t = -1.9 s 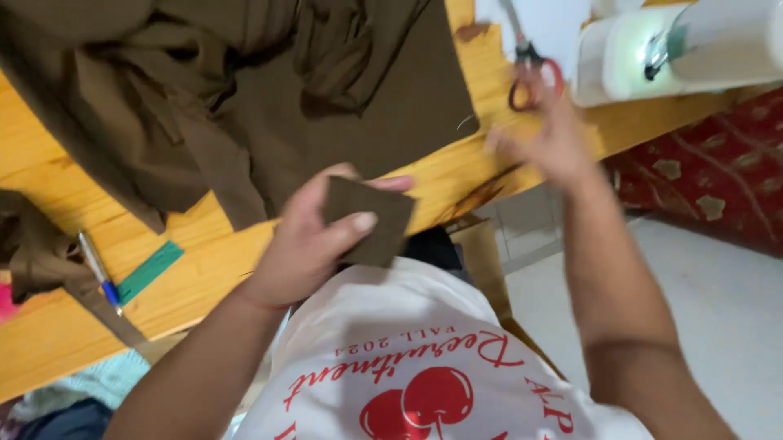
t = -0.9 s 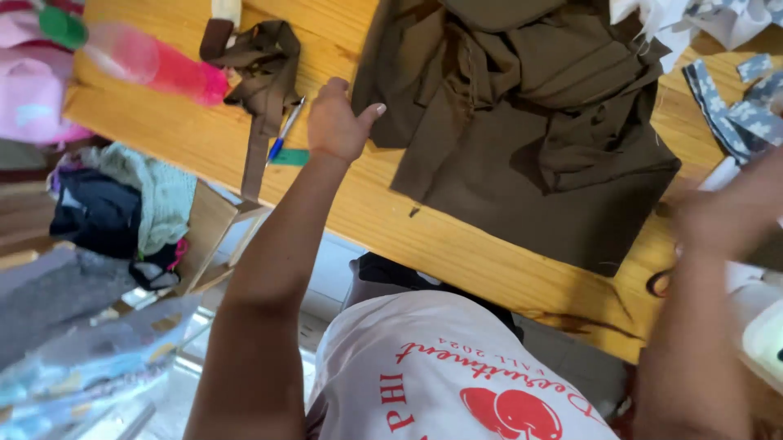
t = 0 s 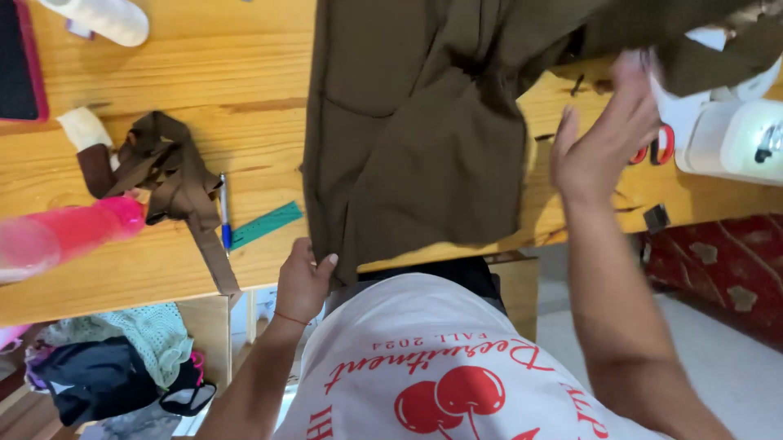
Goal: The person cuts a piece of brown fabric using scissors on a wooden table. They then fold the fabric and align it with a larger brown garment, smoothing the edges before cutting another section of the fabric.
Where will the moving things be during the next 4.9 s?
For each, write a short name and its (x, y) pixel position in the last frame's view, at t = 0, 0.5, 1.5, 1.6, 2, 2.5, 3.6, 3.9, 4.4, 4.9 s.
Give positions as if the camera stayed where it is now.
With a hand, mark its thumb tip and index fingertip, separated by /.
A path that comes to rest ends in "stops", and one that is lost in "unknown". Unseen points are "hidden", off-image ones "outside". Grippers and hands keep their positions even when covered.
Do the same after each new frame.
large brown garment: (428, 122) (427, 130) (432, 120) (446, 108) (470, 92) (432, 128) (435, 117) (456, 132) (470, 145) (540, 136)
left hand: (332, 257)/(318, 249) (320, 193)/(298, 189) (303, 182)/(308, 191) (292, 111)/(298, 121) (267, 36)/(257, 43) (358, 238)/(355, 178) (278, 145)/(275, 129) (400, 258)/(417, 246) (361, 249)/(355, 239) (305, 199)/(352, 186)
right hand: (566, 107)/(619, 65) (492, 201)/(505, 198) (537, 182)/(536, 192) (569, 131)/(563, 144) (644, 69)/(657, 82) (533, 191)/(560, 173) (562, 138)/(566, 158) (570, 138)/(576, 143) (601, 165)/(560, 165) (657, 155)/(625, 138)

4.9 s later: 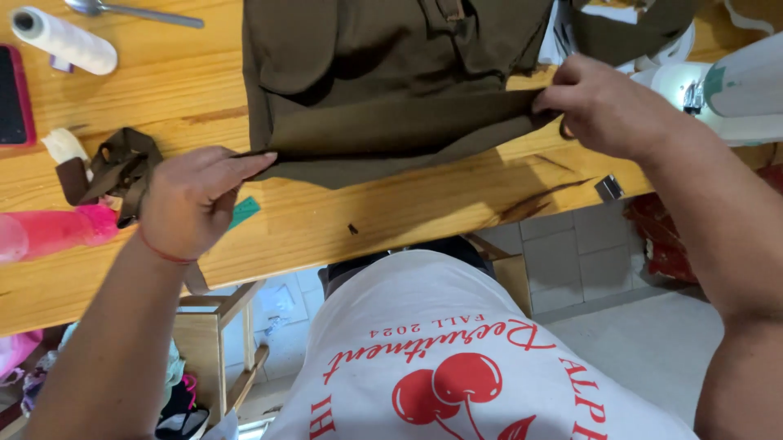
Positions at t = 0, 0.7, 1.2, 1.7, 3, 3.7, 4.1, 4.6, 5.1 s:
large brown garment: (391, 79) (391, 54) (392, 56) outside (367, 130) (368, 139) (369, 139) (367, 134) (369, 129)
left hand: (230, 173)/(270, 159) (203, 163)/(187, 156) (203, 162)/(189, 165) outside (424, 187)/(416, 156) (405, 190)/(404, 189) (408, 187)/(396, 195) (399, 180)/(397, 188) (402, 178)/(402, 181)
right hand: (570, 120)/(536, 107) (599, 105)/(602, 91) (588, 90)/(600, 81) outside (491, 153)/(489, 150) (440, 189)/(441, 167) (423, 194)/(428, 169) (452, 170)/(445, 170) (461, 179)/(459, 170)

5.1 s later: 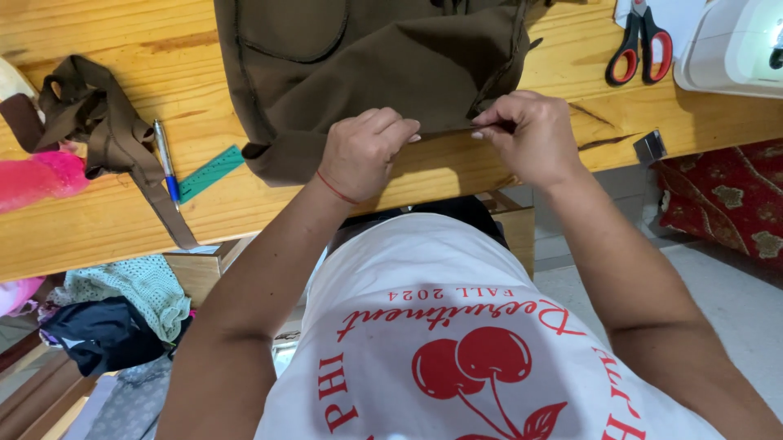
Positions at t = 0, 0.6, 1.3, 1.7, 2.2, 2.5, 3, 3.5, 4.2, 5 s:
large brown garment: (373, 67) (386, 75) (385, 73) (391, 76) (387, 78) (388, 79) (383, 80) (382, 85) (392, 90) (384, 93)
left hand: (412, 133)/(412, 135) (366, 132)/(361, 136) (348, 136)/(348, 140) (305, 142)/(302, 141) (274, 153)/(285, 170) (271, 157)/(284, 169) (289, 155)/(290, 136) (281, 170)/(297, 178) (290, 160)/(294, 169) (406, 149)/(400, 150)
right hand: (482, 134)/(480, 124) (499, 131)/(496, 118) (495, 124)/(500, 120) (504, 120)/(506, 114) (510, 118)/(511, 109) (508, 119)/(511, 111) (507, 122)/(511, 114) (512, 130)/(512, 128) (500, 140)/(502, 135) (485, 149)/(490, 144)

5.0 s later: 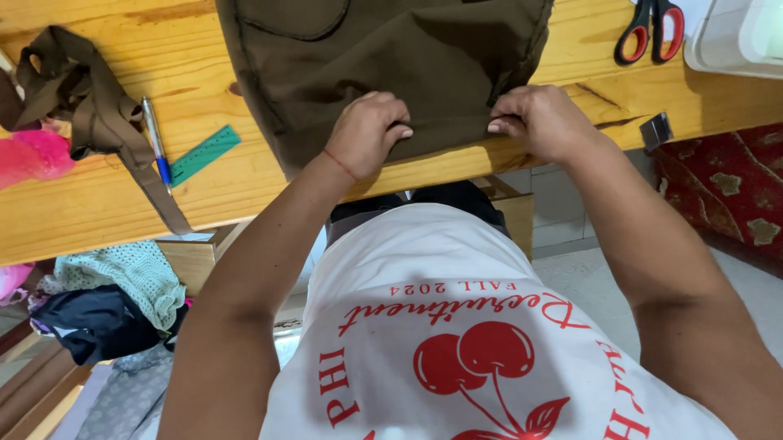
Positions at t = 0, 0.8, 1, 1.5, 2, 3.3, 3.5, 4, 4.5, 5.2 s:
large brown garment: (385, 67) (391, 76) (393, 84) (385, 94) (397, 26) (386, 110) (391, 91) (383, 79) (417, 138) (416, 131)
left hand: (409, 128)/(402, 128) (382, 158)/(355, 148) (344, 182)/(327, 183) (322, 198)/(319, 203) (295, 82)/(296, 62) (381, 168)/(393, 159) (387, 174)/(394, 154) (385, 183)/(406, 133) (398, 185)/(392, 179) (379, 139)/(383, 138)
right hand: (490, 127)/(495, 122) (505, 123)/(511, 118) (495, 147)/(507, 149) (479, 181)/(479, 176) (500, 48)/(497, 35) (437, 156)/(422, 151) (433, 160)/(427, 143) (453, 160)/(426, 132) (463, 162)/(459, 155) (434, 144)/(430, 136)

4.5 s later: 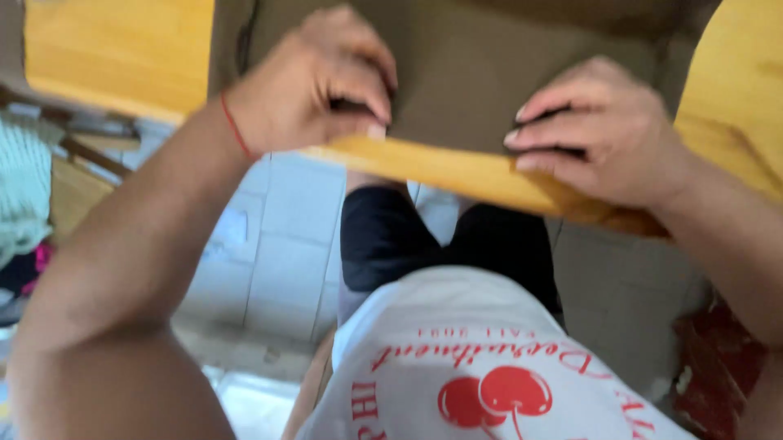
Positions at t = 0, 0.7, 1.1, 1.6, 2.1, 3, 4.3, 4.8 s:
large brown garment: (459, 67) (459, 71) (443, 56) (446, 49) (445, 50) (446, 57) (440, 66) (449, 70)
left hand: (391, 129)/(384, 126) (393, 71)/(400, 64) (363, 41)/(365, 45) (425, 141)/(415, 117) (405, 109)/(386, 125) (407, 102)/(389, 118) (347, 67)/(344, 84) (349, 114)/(365, 102)
right hand: (512, 162)/(511, 146) (478, 107)/(480, 85) (471, 92)/(468, 90) (452, 118)/(452, 108) (466, 127)/(462, 132) (472, 120)/(463, 131) (518, 86)/(489, 103) (481, 125)/(485, 135)

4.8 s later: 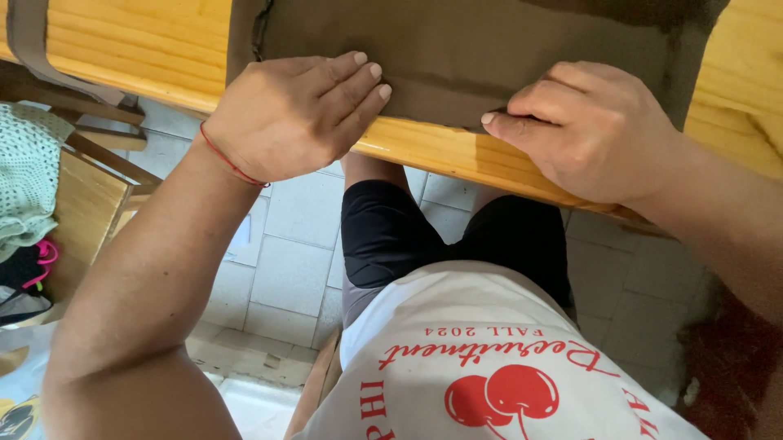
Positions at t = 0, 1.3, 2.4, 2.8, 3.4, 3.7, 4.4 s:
large brown garment: (465, 59) (441, 34) (468, 36) (459, 43) (458, 45) (463, 44) (465, 43)
left hand: (366, 102)/(382, 91) (254, 82)/(280, 63) (450, 245)/(482, 110) (439, 252)/(485, 114) (429, 249)/(487, 118) (423, 246)/(489, 118) (424, 244)/(492, 129)
right hand: (495, 113)/(499, 124) (523, 124)/(493, 129) (516, 124)/(489, 130) (549, 118)/(516, 115) (591, 134)/(564, 139) (617, 152)/(592, 149) (627, 155)/(603, 156)

